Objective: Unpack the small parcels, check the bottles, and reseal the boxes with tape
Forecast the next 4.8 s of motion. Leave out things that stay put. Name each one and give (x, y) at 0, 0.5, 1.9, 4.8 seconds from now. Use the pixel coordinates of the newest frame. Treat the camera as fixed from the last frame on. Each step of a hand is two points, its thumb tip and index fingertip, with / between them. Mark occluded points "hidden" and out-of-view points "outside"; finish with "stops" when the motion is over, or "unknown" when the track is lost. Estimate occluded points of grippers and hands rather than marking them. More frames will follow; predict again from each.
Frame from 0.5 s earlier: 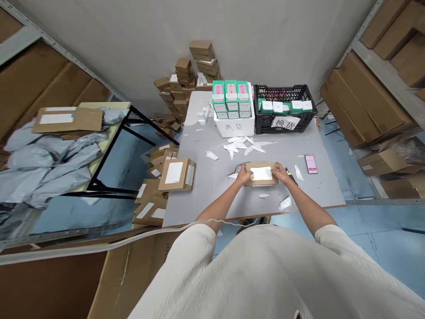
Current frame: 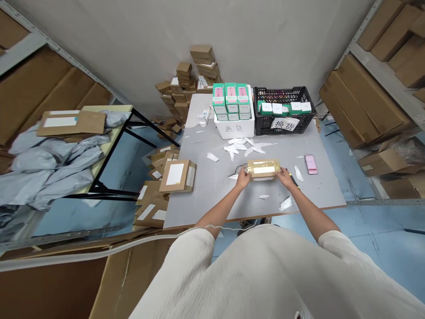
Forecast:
black and yellow utility knife: (293, 180) (293, 180) hidden (290, 165)
left hand: (251, 172)/(246, 166) (250, 175)/(253, 170) (258, 172)/(260, 163) (257, 191)/(261, 179)
right hand: (276, 172)/(277, 167) (275, 173)/(275, 167) (272, 168)/(275, 160) (290, 166)/(289, 166)

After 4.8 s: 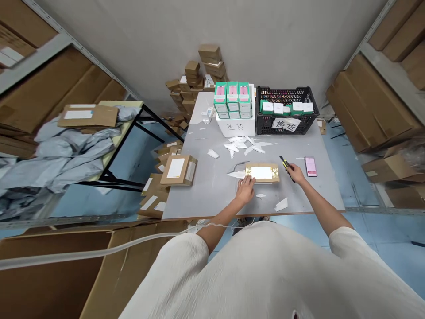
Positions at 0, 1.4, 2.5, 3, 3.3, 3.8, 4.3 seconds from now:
black and yellow utility knife: (286, 166) (256, 171) (270, 169) (292, 173) (293, 174) (290, 173) (282, 174)
left hand: (251, 190)/(256, 178) (246, 191)/(252, 180) (251, 188)/(255, 177) (251, 189)/(256, 177) (262, 184)/(266, 174) (267, 182)/(270, 174) (264, 184)/(267, 176)
right hand: (286, 167)/(286, 167) (260, 173)/(258, 172) (273, 174)/(270, 173) (297, 174)/(294, 175) (298, 177)/(296, 177) (296, 176)/(292, 175) (288, 174)/(284, 174)

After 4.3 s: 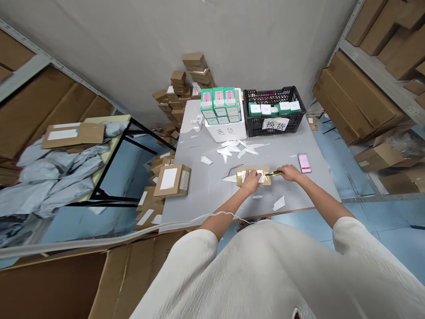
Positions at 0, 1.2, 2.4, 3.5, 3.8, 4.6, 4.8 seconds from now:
left hand: (258, 185)/(261, 177) (256, 175)/(260, 166) (255, 173)/(258, 167) (255, 178)/(255, 170) (266, 186)/(261, 169) (254, 186)/(260, 176) (254, 186)/(260, 177)
right hand: (281, 173)/(277, 173) (282, 179)/(278, 178) (283, 174)/(280, 168) (264, 179)/(267, 177) (269, 174)/(271, 173) (269, 176)/(270, 178) (277, 177)/(278, 177)

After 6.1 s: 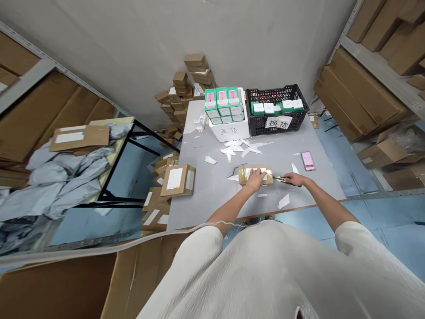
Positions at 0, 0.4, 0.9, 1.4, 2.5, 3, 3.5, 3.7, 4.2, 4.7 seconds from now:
black and yellow utility knife: (283, 179) (281, 172) (281, 179) (279, 178) (271, 173) (276, 168) (275, 173) (281, 170) (277, 164) (259, 171)
left hand: (259, 184)/(265, 175) (260, 173)/(263, 165) (260, 175)/(264, 168) (261, 174)/(264, 165) (246, 186)/(242, 170) (250, 177)/(244, 168) (253, 185)/(245, 169) (251, 182)/(245, 171) (248, 180)/(251, 174) (246, 188)/(252, 177)
right hand: (282, 181)/(285, 183) (284, 173)/(282, 174) (283, 181)/(278, 177) (279, 181)/(276, 175) (270, 177)/(269, 173) (276, 172)/(276, 170) (276, 176)/(276, 175) (279, 173)/(280, 172) (279, 168)/(278, 167) (262, 173)/(259, 172)

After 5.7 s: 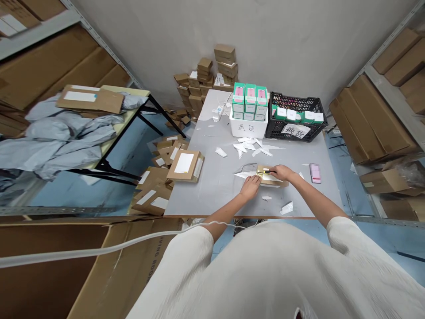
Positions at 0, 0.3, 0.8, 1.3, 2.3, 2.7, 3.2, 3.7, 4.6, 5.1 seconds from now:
black and yellow utility knife: (269, 171) (269, 172) (271, 172) (288, 175) (301, 180) (298, 177) (298, 178) (303, 188) (297, 183) (297, 180)
left hand: (257, 187)/(263, 179) (258, 183)/(263, 178) (256, 183)/(263, 178) (259, 182)/(263, 178) (278, 185)/(282, 177) (278, 187)/(282, 178) (277, 187)/(282, 178) (280, 185)/(282, 176) (276, 177)/(283, 170) (275, 177)/(282, 169)
right hand: (269, 173)/(270, 176) (271, 174)/(270, 176) (274, 174)/(273, 176) (288, 176)/(286, 177) (305, 182)/(303, 182) (301, 180)/(299, 180) (301, 180)/(303, 182) (302, 189)/(304, 193) (300, 186)/(296, 181) (299, 184)/(297, 179)

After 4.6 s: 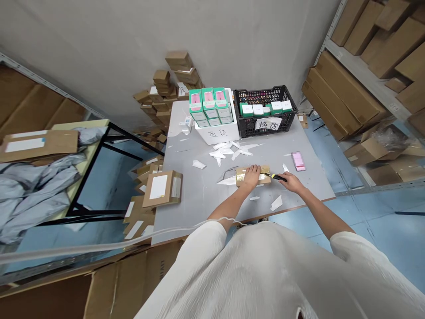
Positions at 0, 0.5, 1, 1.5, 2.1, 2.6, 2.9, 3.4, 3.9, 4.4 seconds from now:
small taped cardboard parcel: (254, 175) (253, 176) (253, 177) (252, 178) (253, 181) (246, 181) stops
black and yellow utility knife: (277, 177) (277, 175) (280, 168) (258, 169) (263, 175) (259, 171) (264, 173) (269, 178) (268, 177) (274, 182)
left hand: (255, 177)/(261, 168) (254, 178)/(260, 167) (255, 178)/(260, 168) (253, 187)/(254, 176) (246, 181)/(244, 174) (256, 188)/(249, 173) (248, 196)/(258, 180) (249, 192)/(255, 178) (249, 189)/(254, 181) (253, 186)/(255, 176)
right hand: (280, 180)/(276, 176) (280, 178)/(277, 173) (282, 173)/(281, 167) (261, 172)/(259, 168) (263, 179)/(265, 177) (258, 175)/(261, 175) (262, 174)/(265, 174) (269, 177)/(269, 179) (268, 177)/(268, 177) (273, 183)/(276, 185)

